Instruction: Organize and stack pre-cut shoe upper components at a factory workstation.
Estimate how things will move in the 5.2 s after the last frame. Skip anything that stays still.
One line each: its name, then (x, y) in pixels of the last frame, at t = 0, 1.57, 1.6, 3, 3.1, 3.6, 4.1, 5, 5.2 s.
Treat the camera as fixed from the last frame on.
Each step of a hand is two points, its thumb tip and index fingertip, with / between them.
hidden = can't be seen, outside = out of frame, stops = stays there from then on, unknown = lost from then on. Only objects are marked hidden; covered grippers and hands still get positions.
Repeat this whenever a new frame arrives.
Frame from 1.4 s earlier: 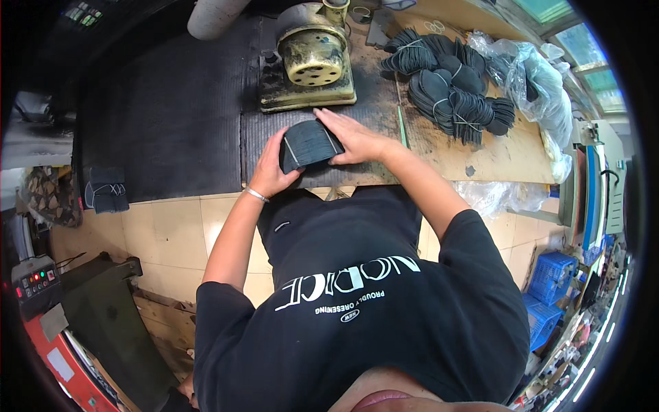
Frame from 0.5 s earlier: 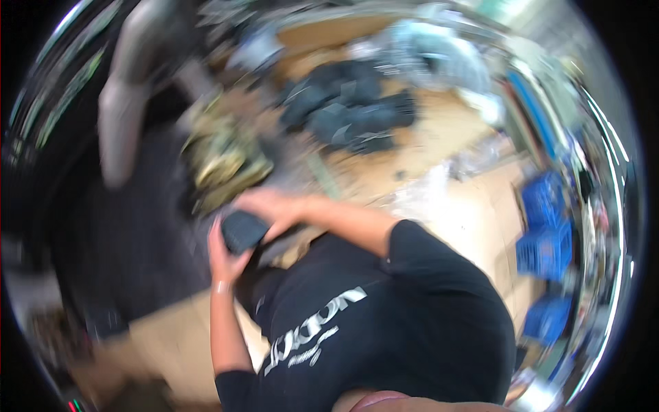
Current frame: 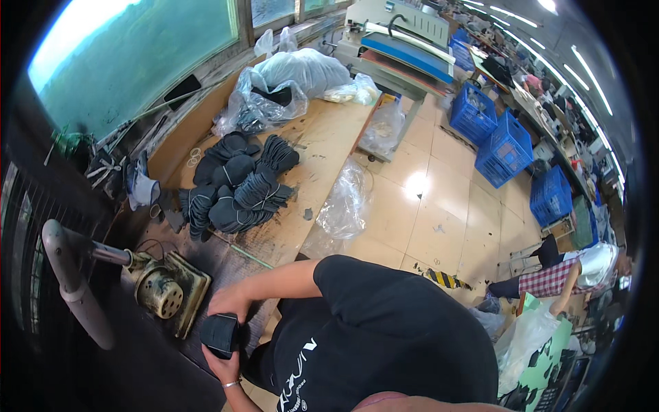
banded stack of dark shoe pieces: (220, 334) outside outside outside outside outside outside stops
thick stack of dark shoe pieces: (262, 192) (262, 192) (262, 192) (262, 192) (262, 192) (262, 192) (262, 192) (265, 214) (234, 269)
pale rubber band: hidden hidden hidden hidden hidden hidden (248, 192) (277, 226) (233, 260)
left hand: (234, 349)/(201, 342) outside/(190, 411) outside outside outside outside (204, 389)/(196, 388) (249, 307)/(221, 289) (235, 290)/(209, 271)
right hand: (244, 324)/(210, 316) (243, 310)/(235, 307) (242, 309)/(235, 307) (245, 307)/(237, 306) (244, 307)/(236, 306) (246, 315)/(238, 312) (258, 246)/(250, 228) (278, 190)/(270, 193) (235, 252)/(233, 237)

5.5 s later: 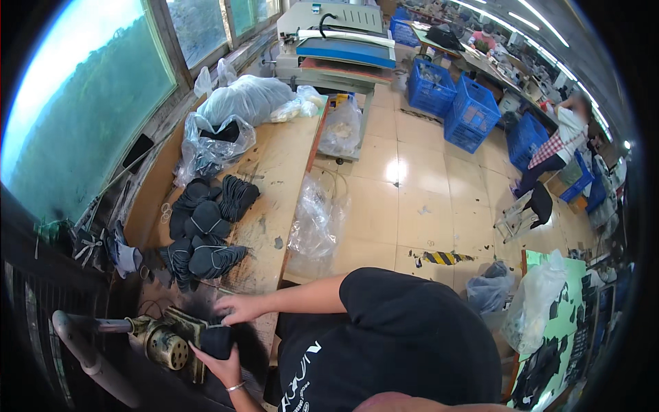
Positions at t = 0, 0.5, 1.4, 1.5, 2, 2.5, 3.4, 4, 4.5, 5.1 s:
thick stack of dark shoe pieces: (215, 340) (228, 343) (222, 346) (212, 357) (220, 351) (226, 366) (233, 356) (237, 354) (246, 351) (246, 355)
pale rubber band: (216, 327) (222, 335) (233, 350) (234, 351) (237, 336) (215, 302) (215, 302) (215, 302) (215, 302) (196, 288)
left hand: (231, 345)/(192, 342) (243, 350)/(207, 344) (235, 355)/(206, 355) (208, 361)/(197, 366) (204, 366)/(211, 350) (217, 395)/(209, 369) (223, 374)/(222, 360) (231, 359)/(234, 353) (234, 362)/(236, 355) (235, 365)/(239, 358)
right hand: (227, 325)/(215, 309) (223, 329)/(225, 324) (226, 320)/(228, 320) (231, 340)/(229, 340) (254, 343)/(254, 341) (226, 322)/(221, 318) (225, 331)/(230, 325) (226, 339)/(215, 350) (224, 326)/(213, 334) (199, 281)/(199, 279)

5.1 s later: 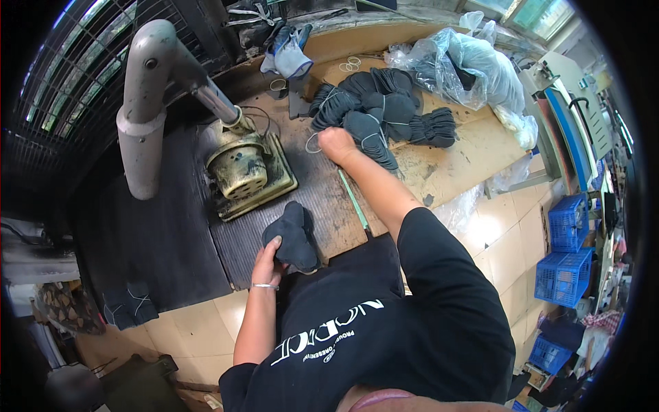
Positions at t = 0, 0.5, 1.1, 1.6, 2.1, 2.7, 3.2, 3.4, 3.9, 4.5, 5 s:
thick stack of dark shoe pieces: (291, 238) (303, 235) (338, 130) (326, 121) (326, 122) (327, 125) (309, 169) (290, 213) (305, 211) (288, 203) (288, 202)
pale rubber band: (314, 143) (340, 112) hidden hidden hidden hidden hidden hidden hidden hidden hidden
banded bundle of dark shoe pieces: (329, 106) (350, 79) stops
left hand: (277, 238)/(284, 234) (286, 238)/(294, 232) (327, 118)/(326, 122) (315, 133)/(316, 132) (314, 135)/(315, 133) (315, 136)/(317, 133) (311, 193)/(292, 163) (299, 229)/(285, 205) (314, 226)/(283, 194) (290, 213)/(270, 194) (296, 221)/(264, 193)
right hand: (324, 141)/(325, 140) (346, 114)/(348, 109) (367, 125)/(362, 124) (333, 131)/(340, 131) (333, 130)/(345, 126) (330, 129)/(347, 127) (324, 190)/(324, 141) (311, 226)/(295, 188) (308, 233)/(302, 188) (302, 214)/(297, 198) (311, 206)/(305, 168)

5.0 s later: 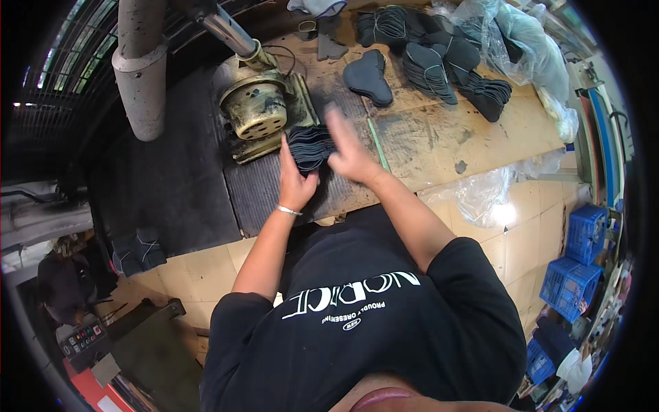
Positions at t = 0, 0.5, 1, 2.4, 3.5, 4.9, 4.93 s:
thick stack of dark shoe pieces: (309, 147) (309, 154) (312, 158) (322, 157) (330, 179) (314, 169) (312, 169)
single dark shoe piece: hidden hidden hidden hidden (332, 110) (330, 47) (330, 47)
left hand: (316, 169)/(284, 136) (313, 170)/(283, 138) (308, 175)/(300, 146) (313, 179)/(292, 143) (317, 188)/(316, 171) (315, 190)/(300, 155) (315, 189)/(299, 154)
right hand: (334, 154)/(331, 112) (332, 164)/(313, 133) (329, 169)/(317, 134) (347, 164)/(340, 133) (353, 131)/(352, 118) (329, 178)/(328, 138) (328, 179)/(327, 139)

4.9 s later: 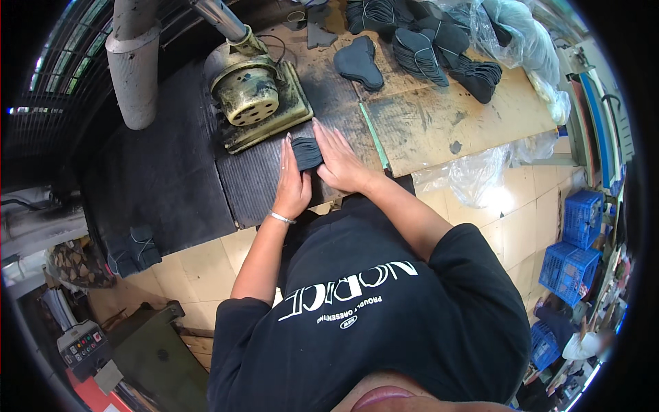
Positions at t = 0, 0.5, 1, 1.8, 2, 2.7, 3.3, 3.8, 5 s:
thick stack of dark shoe pieces: (306, 153) (306, 157) (305, 148) (324, 167) (328, 165) (331, 159) (305, 166) (293, 159) (293, 159)
left hand: (309, 175)/(292, 140) (296, 171)/(287, 144) (288, 158)/(279, 134) (292, 162)/(292, 144) (294, 164)/(297, 149) (306, 159)/(308, 152) (302, 158)/(292, 156) (225, 234)/(227, 231) unknown
right hand: (322, 165)/(320, 124) (313, 165)/(310, 131) (311, 155)/(305, 123) (314, 165)/(312, 144) (319, 160)/(314, 152) (329, 154)/(327, 146) (352, 146)/(348, 134) (343, 161)/(333, 152) (228, 217)/(220, 215)

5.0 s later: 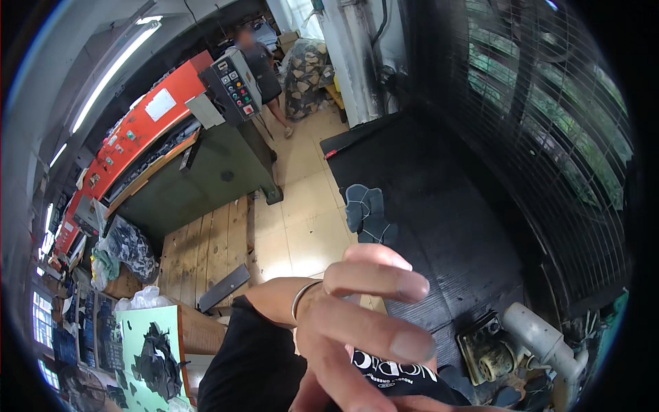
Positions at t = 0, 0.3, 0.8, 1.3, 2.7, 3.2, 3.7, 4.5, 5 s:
left hand: outside (254, 393)/(302, 383) (166, 326)/(189, 287) (266, 325)/(277, 323) (265, 321)/(280, 321) (258, 314)/(273, 317) (262, 317)/(275, 315) (246, 316)/(254, 303) (244, 298)/(249, 287)
right hand: (416, 345)/(416, 336) (409, 344)/(410, 336) (362, 330)/(361, 321) (325, 345)/(325, 342) (298, 337)/(296, 328) (297, 333)/(294, 325) (292, 329)/(291, 321) (263, 310)/(265, 306) (256, 286)/(259, 289)

